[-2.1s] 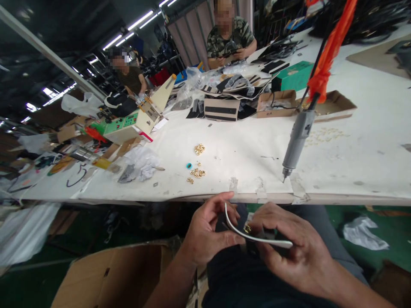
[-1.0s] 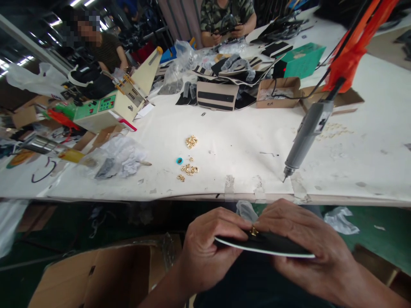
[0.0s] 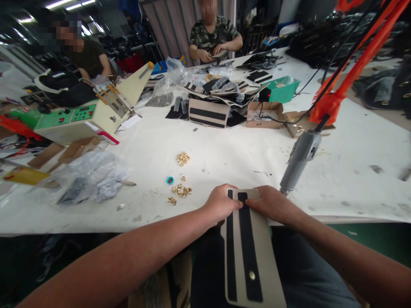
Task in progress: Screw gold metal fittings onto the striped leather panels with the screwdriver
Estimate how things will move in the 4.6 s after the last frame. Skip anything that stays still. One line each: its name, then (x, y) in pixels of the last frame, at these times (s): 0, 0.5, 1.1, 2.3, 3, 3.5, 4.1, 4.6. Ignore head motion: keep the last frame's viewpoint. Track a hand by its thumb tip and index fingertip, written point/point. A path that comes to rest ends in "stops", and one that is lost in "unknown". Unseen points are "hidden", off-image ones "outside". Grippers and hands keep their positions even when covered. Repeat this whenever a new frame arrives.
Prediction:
beige leather panel with black stripes: (250, 250) (246, 246) (243, 229) (249, 251) (253, 255) (252, 257) stops
left hand: (241, 207)/(239, 194) (239, 205)/(242, 196) (237, 202)/(240, 196) (248, 210)/(244, 201) stops
right hand: (248, 201)/(254, 207) (245, 199)/(249, 202) (338, 155)/(334, 155) (309, 199)/(310, 201) (246, 203)/(247, 205) (243, 203)/(247, 205) (243, 202)/(247, 206) (246, 200)/(247, 203)

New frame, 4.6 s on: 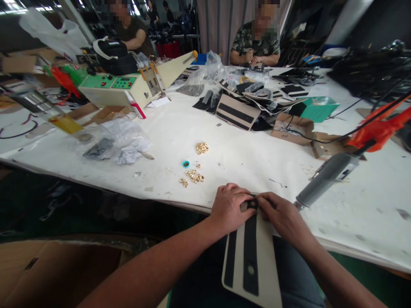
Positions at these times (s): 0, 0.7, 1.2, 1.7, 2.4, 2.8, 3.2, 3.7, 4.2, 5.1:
grey electric screwdriver: (326, 179) (326, 181) (300, 180) (295, 178) (292, 176) (298, 184) (300, 183) (290, 176) (280, 163) (288, 171)
right hand: (260, 200)/(258, 205) (302, 173)/(306, 179) (263, 181)/(268, 185) (256, 181)/(263, 189) (253, 187)/(262, 189) (263, 185)/(271, 190) (264, 186)/(272, 192) (253, 186)/(263, 188) (249, 181)/(256, 185) (255, 180)/(265, 187)

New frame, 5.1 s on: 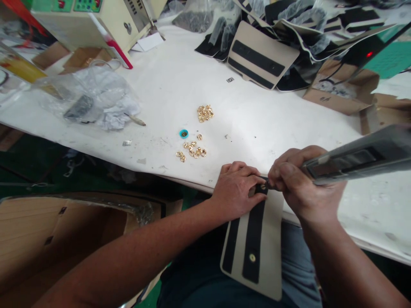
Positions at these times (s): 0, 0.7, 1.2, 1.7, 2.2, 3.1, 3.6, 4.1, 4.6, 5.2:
beige leather panel with black stripes: (253, 239) (252, 232) (254, 230) (255, 229) (260, 206) (268, 232) outside outside outside outside
grey electric screwdriver: (350, 159) outside outside stops
gold metal ring fitting: hidden hidden hidden hidden (264, 183) (265, 205) outside outside outside outside
left hand: (267, 197)/(264, 186) (262, 195)/(264, 178) (259, 192)/(264, 168) (255, 195)/(262, 165) (251, 195)/(251, 181) (249, 211)/(250, 223) outside outside outside outside
right hand: (278, 165)/(292, 177) (410, 157)/(386, 158) (323, 204)/(350, 183) (266, 188)/(270, 184) (270, 199)/(272, 197) (263, 208)/(264, 209) outside outside outside outside

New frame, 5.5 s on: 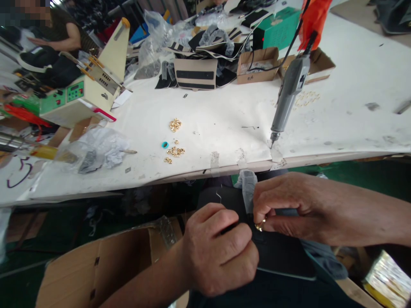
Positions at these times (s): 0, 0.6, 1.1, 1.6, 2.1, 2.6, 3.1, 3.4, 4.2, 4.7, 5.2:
beige leather panel with black stripes: (273, 251) (272, 243) (270, 240) (264, 231) (262, 227) (263, 224) (257, 222) (257, 226) (243, 191) (240, 191) (239, 192)
gold metal ring fitting: (260, 225) (255, 220) (253, 218) (247, 206) (247, 210) (248, 212) (242, 214) (244, 215) hidden hidden hidden
left hand: (250, 246)/(251, 251) (248, 232)/(250, 241) (245, 228)/(249, 237) (240, 222)/(246, 234) (235, 217)/(242, 229) (238, 219)/(245, 229) (231, 221)/(240, 230) (232, 223)/(242, 230) (235, 181)/(233, 177) (229, 164)/(225, 158) (229, 164)/(225, 156)
right hand: (261, 225)/(267, 236) (258, 222)/(261, 230) (252, 219)/(257, 227) (248, 215)/(254, 203) (248, 212)/(250, 220) (263, 225)/(250, 220) (261, 224)/(241, 214) (263, 227)/(239, 209) (241, 177)/(242, 181) (231, 159)/(237, 161) (232, 160)/(236, 160)

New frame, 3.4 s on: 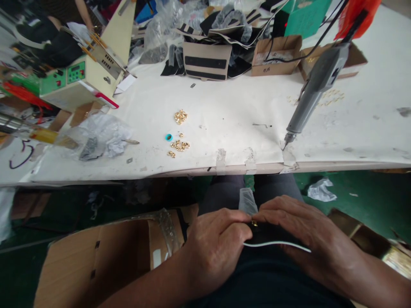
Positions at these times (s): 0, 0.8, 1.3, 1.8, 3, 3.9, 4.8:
beige leather panel with black stripes: (270, 237) (252, 195) (247, 192) stops
grey electric screwdriver: (315, 92) (315, 92) (315, 92) (315, 92) (315, 92) (281, 86) (249, 107)
left hand: (241, 230)/(252, 240) (244, 183)/(242, 179) (236, 163)/(233, 156) (236, 163)/(232, 154) (240, 161)/(240, 153) stops
right hand: (274, 237)/(250, 217) (252, 180)/(252, 184) (240, 158)/(246, 161) (240, 159)/(245, 160) (240, 153)/(245, 144) (247, 108)/(264, 120) (222, 130)/(235, 137)

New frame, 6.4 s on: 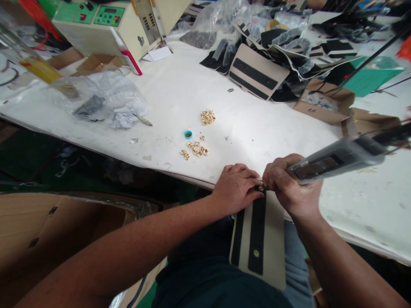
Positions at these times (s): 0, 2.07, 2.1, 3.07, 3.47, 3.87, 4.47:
beige leather panel with black stripes: (257, 235) (256, 236) (257, 236) (266, 228) (276, 237) (274, 236) (276, 279)
grey electric screwdriver: (331, 160) (327, 155) (329, 156) (376, 174) stops
left hand: (264, 195)/(262, 187) (264, 196)/(260, 187) (264, 196)/(260, 187) (255, 202)/(255, 190) (276, 224)/(257, 219) (270, 233)/(248, 222) (243, 252)/(237, 263)

